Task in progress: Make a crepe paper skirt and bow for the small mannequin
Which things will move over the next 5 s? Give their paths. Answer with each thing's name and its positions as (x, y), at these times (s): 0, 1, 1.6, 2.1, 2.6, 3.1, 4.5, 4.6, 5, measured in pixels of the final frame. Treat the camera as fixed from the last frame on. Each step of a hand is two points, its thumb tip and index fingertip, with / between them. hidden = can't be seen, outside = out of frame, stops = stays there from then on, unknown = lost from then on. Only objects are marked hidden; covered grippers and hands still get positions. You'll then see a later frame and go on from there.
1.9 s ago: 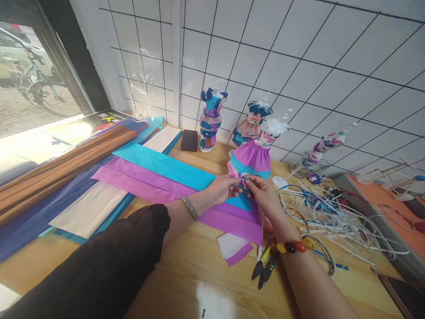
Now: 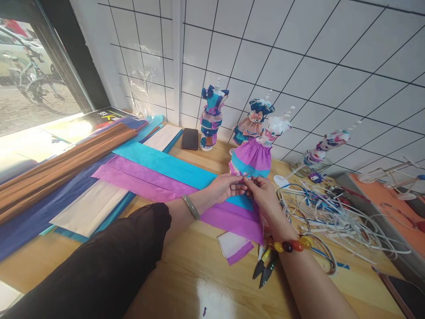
left hand: (244, 178)/(247, 177) (243, 178)/(247, 177) (242, 177)/(244, 178) (243, 177)/(247, 177) (242, 177)/(244, 177) (241, 179)/(240, 176) (236, 173)/(238, 174) (236, 174)/(237, 174) (238, 182)/(238, 175)

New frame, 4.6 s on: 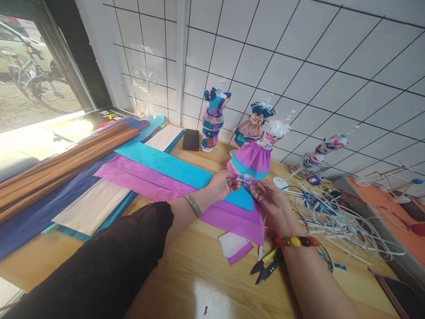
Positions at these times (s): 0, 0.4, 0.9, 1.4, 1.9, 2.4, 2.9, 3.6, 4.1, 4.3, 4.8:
white and purple paper scrap: (235, 247) (235, 247) (235, 247) (230, 245) (261, 235) (308, 229) stops
turquoise crepe paper strip: (181, 170) (181, 170) (181, 170) (181, 170) (181, 170) (181, 170) (181, 170) (182, 170) (188, 181) (178, 199) (179, 204)
left hand: (236, 175)/(238, 175) (239, 183)/(239, 176) (238, 178)/(234, 177) (231, 189)/(231, 186) (243, 211)/(244, 208) (229, 225)/(234, 226) (240, 232)/(238, 222) (210, 189)/(213, 192) (215, 200)/(216, 208) (221, 226)/(220, 232) (217, 216)/(221, 219)
right hand: (258, 183)/(262, 179) (257, 184)/(265, 180) (312, 180)/(324, 172) (247, 265)/(230, 254) (283, 239)/(279, 225) (330, 233)/(335, 221) (253, 242)/(246, 229) (257, 242)/(248, 231) (270, 235)/(263, 229) (272, 233)/(269, 228) (258, 235)/(257, 222)

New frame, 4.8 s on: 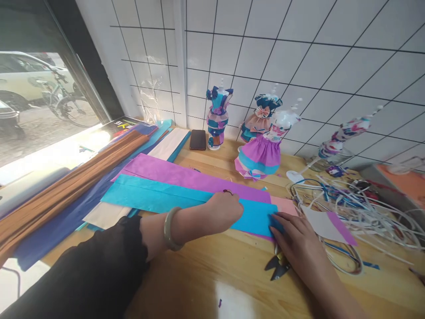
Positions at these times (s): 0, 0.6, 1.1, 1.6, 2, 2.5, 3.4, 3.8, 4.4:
turquoise crepe paper strip: (189, 202) (188, 199) (187, 201) (199, 206) (200, 207) (218, 169) (217, 192) stops
purple crepe paper strip: (189, 178) (189, 178) (189, 178) (189, 178) (189, 178) (189, 178) (189, 178) (189, 178) (199, 206)
left hand: (227, 212)/(232, 216) (230, 194)/(232, 196) (233, 197)/(230, 198) (246, 204)/(233, 211) (209, 197)/(223, 200) (218, 165)/(225, 169) (213, 202)/(214, 211) (231, 213)/(218, 208) (231, 197)/(227, 200)
right hand: (272, 231)/(270, 218) (270, 234)/(263, 224) (270, 234)/(263, 226) (288, 225)/(285, 222) (291, 221)/(289, 223) (300, 225)/(303, 224) (293, 236)/(285, 229) (290, 238)/(280, 231) (289, 238)/(280, 231)

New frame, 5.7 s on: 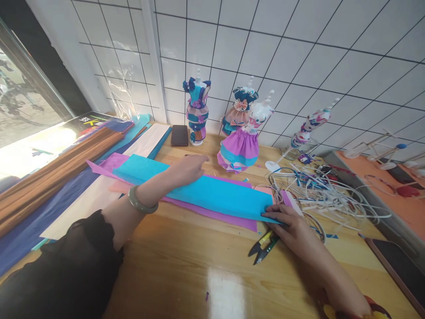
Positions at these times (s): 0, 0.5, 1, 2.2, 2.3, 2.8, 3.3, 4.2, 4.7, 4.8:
left hand: (203, 169)/(208, 162) (217, 215)/(217, 206) (205, 199)/(199, 202) (202, 177)/(190, 180) (202, 177)/(189, 179) (197, 175)/(185, 177) (189, 173)/(178, 175) (165, 165)/(154, 164) stops
right hand: (269, 222)/(260, 217) (269, 219)/(260, 218) (270, 217)/(263, 217) (277, 208)/(279, 221) (277, 208)/(279, 221) (276, 204)/(278, 218) (273, 201)/(276, 216) (270, 201)/(274, 213) (272, 201)/(271, 207) (271, 201)/(271, 207)

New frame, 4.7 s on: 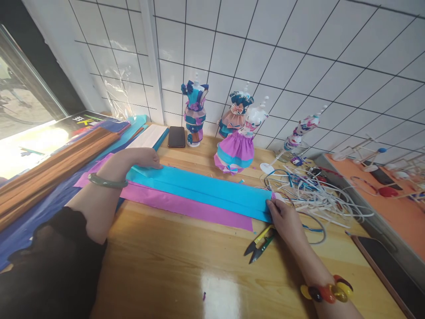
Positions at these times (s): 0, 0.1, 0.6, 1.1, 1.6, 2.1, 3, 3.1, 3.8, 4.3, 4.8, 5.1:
white and purple paper scrap: (277, 197) (277, 197) (277, 197) (277, 197) (277, 197) (277, 197) (277, 197) (277, 197) (277, 197) (287, 191) (273, 190) (272, 185)
left hand: (163, 168)/(151, 167) (163, 168)/(152, 168) (187, 178)/(186, 172) (197, 184)/(194, 176) (197, 179)/(191, 175) (197, 179)/(192, 176) (197, 177)/(198, 172) (199, 177)/(202, 176) (217, 220)/(225, 196) (217, 221)/(225, 197) unknown
right hand: (266, 202)/(266, 208) (266, 202)/(265, 208) (266, 203)/(265, 206) (266, 203)/(264, 206) (266, 202)/(265, 205) (267, 202)/(269, 202) (266, 206)/(260, 201) (266, 206)/(260, 202) (272, 206)/(272, 195) (303, 200)/(300, 196) (277, 224)/(277, 227) (287, 214)/(290, 222)

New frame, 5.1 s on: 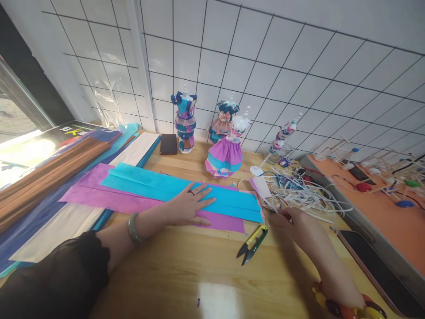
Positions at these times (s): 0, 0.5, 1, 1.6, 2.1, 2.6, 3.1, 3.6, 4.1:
white and purple paper scrap: (261, 187) (268, 189) (269, 191) (275, 182) stops
tangle of white and blue bands: (301, 192) (302, 193) (301, 197) (311, 199) (309, 200) (308, 198) (307, 197) (289, 196) (289, 196)
right hand: (276, 214)/(280, 222) (296, 212)/(291, 204) (267, 208)/(263, 209) (279, 197)/(276, 198) (274, 200)/(275, 205) unknown

